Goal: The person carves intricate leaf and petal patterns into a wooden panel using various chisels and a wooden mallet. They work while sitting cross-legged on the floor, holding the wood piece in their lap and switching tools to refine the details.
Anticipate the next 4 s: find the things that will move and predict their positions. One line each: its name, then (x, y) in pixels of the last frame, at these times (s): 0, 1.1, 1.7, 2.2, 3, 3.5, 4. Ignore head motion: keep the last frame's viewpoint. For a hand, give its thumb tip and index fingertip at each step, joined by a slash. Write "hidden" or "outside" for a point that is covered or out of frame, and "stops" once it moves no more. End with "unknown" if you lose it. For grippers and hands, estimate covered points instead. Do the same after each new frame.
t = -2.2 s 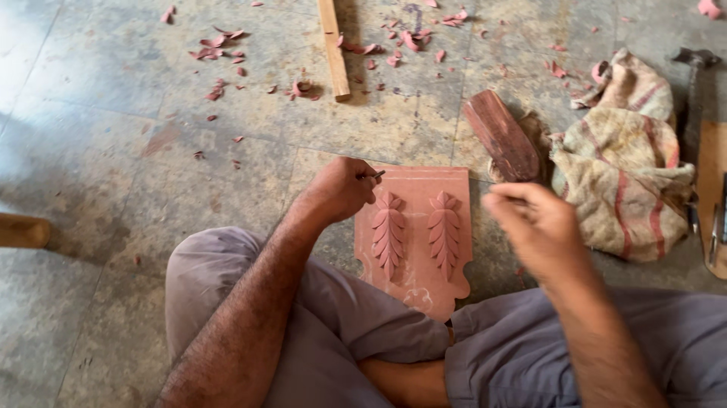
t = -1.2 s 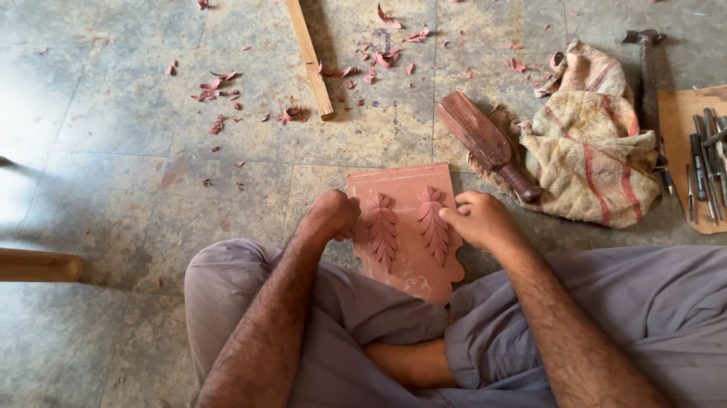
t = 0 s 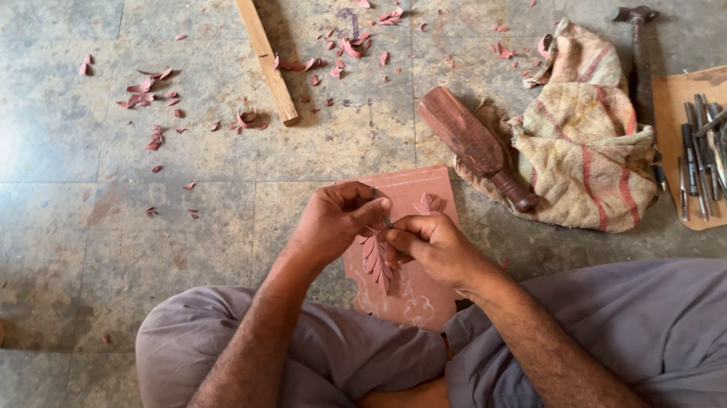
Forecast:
pink carved wooden panel: (406, 249) (406, 249) (406, 249) (406, 249) (405, 238) (399, 228) (400, 229)
thin metal carving chisel: (389, 224) outside outside hidden hidden hidden hidden
flat chisel with black handle and brass collar: hidden outside outside (695, 348) (458, 251) (453, 250) (449, 246)
left hand: (383, 200)/(382, 207) (359, 237)/(353, 189) (346, 231)/(342, 208) (372, 249)/(349, 203) (415, 227)/(377, 170) (432, 224)/(381, 164) (429, 220)/(385, 169)
right hand: (393, 231)/(386, 246) outside outside outside (459, 272)/(465, 241) (453, 269)/(457, 246) (452, 264)/(455, 240)

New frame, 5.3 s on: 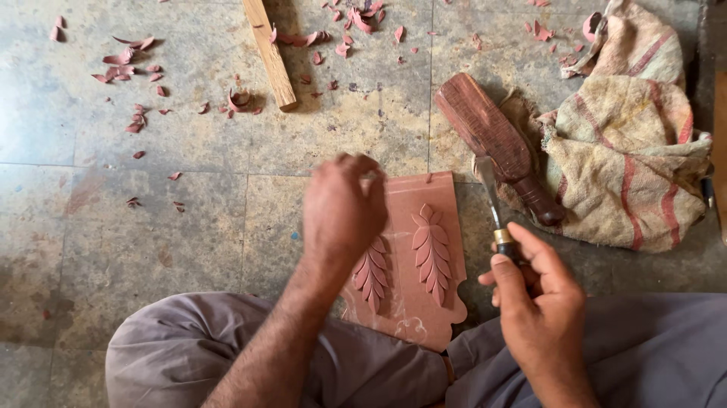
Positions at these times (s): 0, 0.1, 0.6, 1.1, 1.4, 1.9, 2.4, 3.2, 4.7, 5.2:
flat chisel with black handle and brass collar: (502, 236) (507, 232) (461, 273) (459, 278) (457, 270) (458, 280) (448, 270) (457, 280) (446, 263) (454, 273)
left hand: (378, 178)/(373, 174) (395, 206)/(394, 214) (442, 248)/(439, 267) (445, 247)/(437, 263) (444, 239)/(440, 256) (445, 244)/(441, 262) (434, 231)/(437, 250) (443, 246)/(433, 269) (436, 235)/(433, 258) (441, 237)/(435, 257)
right hand: (497, 258)/(507, 227) (503, 256)/(512, 223) (466, 297)/(467, 267) (461, 300)/(465, 270) (461, 293)/(464, 265) (463, 299)/(466, 271) (453, 282)/(454, 256) (461, 302)/(463, 273) (451, 287)/(455, 262) (459, 289)/(462, 263)

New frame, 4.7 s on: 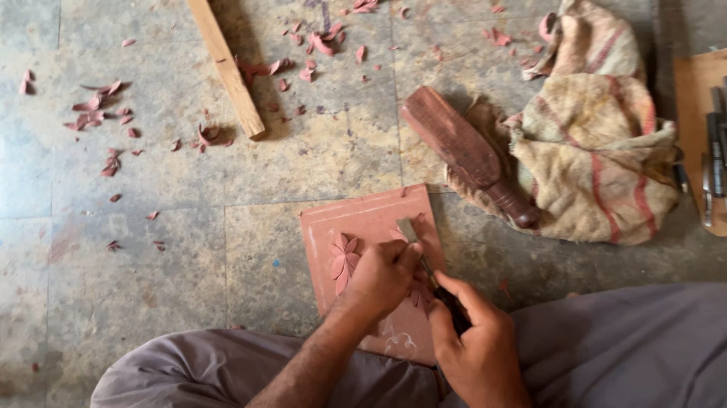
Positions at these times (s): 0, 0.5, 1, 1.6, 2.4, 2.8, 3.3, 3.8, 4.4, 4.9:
flat chisel with black handle and brass collar: (434, 282) (443, 292) (439, 287) (439, 276) (461, 264) (463, 263) (477, 252) (479, 244) (478, 251) (477, 262)
left hand: (424, 252)/(423, 275) (429, 254)/(425, 274) (421, 246)/(426, 267) (426, 243)/(432, 262) (406, 284)/(402, 222) (410, 291)/(403, 222) (410, 261)/(407, 222) (431, 215)/(406, 185) (360, 163)/(358, 166) (311, 216)/(307, 202)
right hand: (441, 307)/(444, 280) (449, 309)/(451, 281) (442, 302)/(444, 273) (443, 294)/(449, 267) (462, 289)/(467, 257) (465, 287)/(469, 255) (476, 276)/(482, 246) (480, 267)/(484, 237) (478, 274)/(482, 242) (479, 286)/(484, 251)

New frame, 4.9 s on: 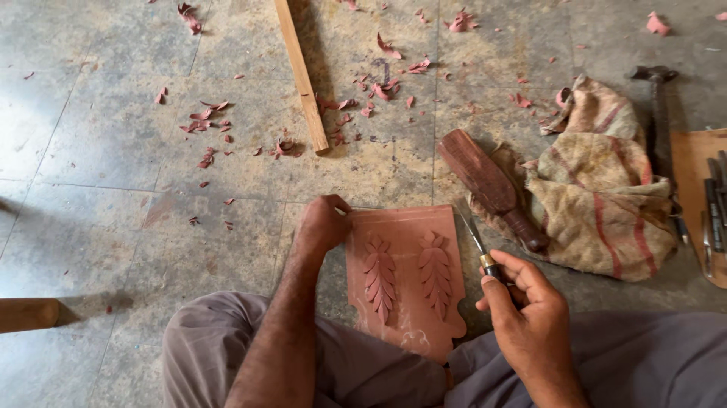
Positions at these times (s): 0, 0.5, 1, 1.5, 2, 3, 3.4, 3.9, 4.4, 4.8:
flat chisel with black handle and brass collar: (486, 261) (496, 260) (462, 281) (454, 288) (453, 278) (453, 269) (453, 272) (468, 262) (457, 286) (457, 286)
left hand: (348, 221)/(346, 211) (328, 223)/(313, 225) (267, 279)/(240, 268) (444, 258)/(442, 274) (443, 250)/(443, 268) (441, 246)/(442, 267) (443, 247)/(446, 265) (431, 275)/(427, 228) (442, 254)/(445, 271) (446, 256)/(447, 274)
right hand: (487, 280)/(493, 254) (497, 280)/(501, 252) (462, 297)/(465, 272) (456, 302)/(458, 280) (454, 292)/(456, 270) (452, 282)/(456, 264) (455, 287)/(458, 267) (469, 277)/(475, 256) (459, 302)/(461, 279) (459, 300)/(461, 277)

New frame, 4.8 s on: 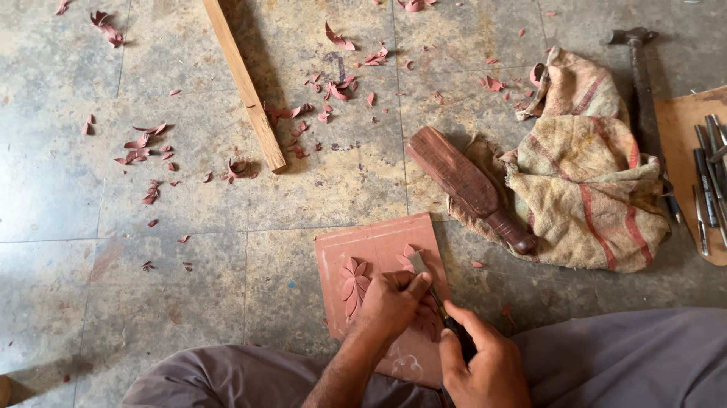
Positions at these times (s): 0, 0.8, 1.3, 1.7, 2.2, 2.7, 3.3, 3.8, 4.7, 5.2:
flat chisel with black handle and brass collar: (443, 312) (441, 309) (441, 302) (458, 279) (452, 298) (440, 305) (440, 298) (436, 296) (462, 289) (387, 337)
left hand: (428, 275)/(432, 294) (422, 270)/(430, 288) (424, 268)/(433, 288) (425, 279)/(428, 289) (426, 299)/(419, 296) (426, 273)/(436, 292) (426, 267)/(435, 285) (423, 266)/(434, 285) (418, 312)/(413, 285) (364, 300)/(371, 311)
right hand: (446, 329)/(447, 300) (444, 322)/(445, 295) (442, 318)/(445, 293) (455, 299)/(458, 271) (458, 319)/(456, 288) (446, 325)/(445, 298) (441, 318)/(442, 292) (440, 312)/(440, 284) (463, 312)/(465, 277) (397, 361)/(391, 327)

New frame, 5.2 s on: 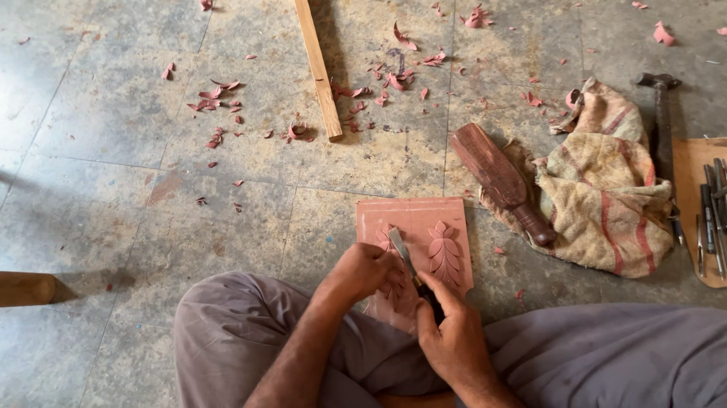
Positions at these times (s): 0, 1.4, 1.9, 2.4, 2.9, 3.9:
flat chisel with black handle and brass collar: (417, 280) (409, 278) (408, 282) (402, 270) (402, 264) (435, 254)
left hand: (394, 256)/(397, 269) (396, 251)/(400, 269) (397, 253)/(398, 273) (390, 242)/(396, 262) (389, 244)/(394, 261) (376, 253)/(377, 226)
right hand: (424, 301)/(421, 273) (416, 299)/(416, 274) (415, 300)/(414, 276) (407, 288)/(408, 267) (409, 283)/(410, 263) (435, 270)/(435, 247)

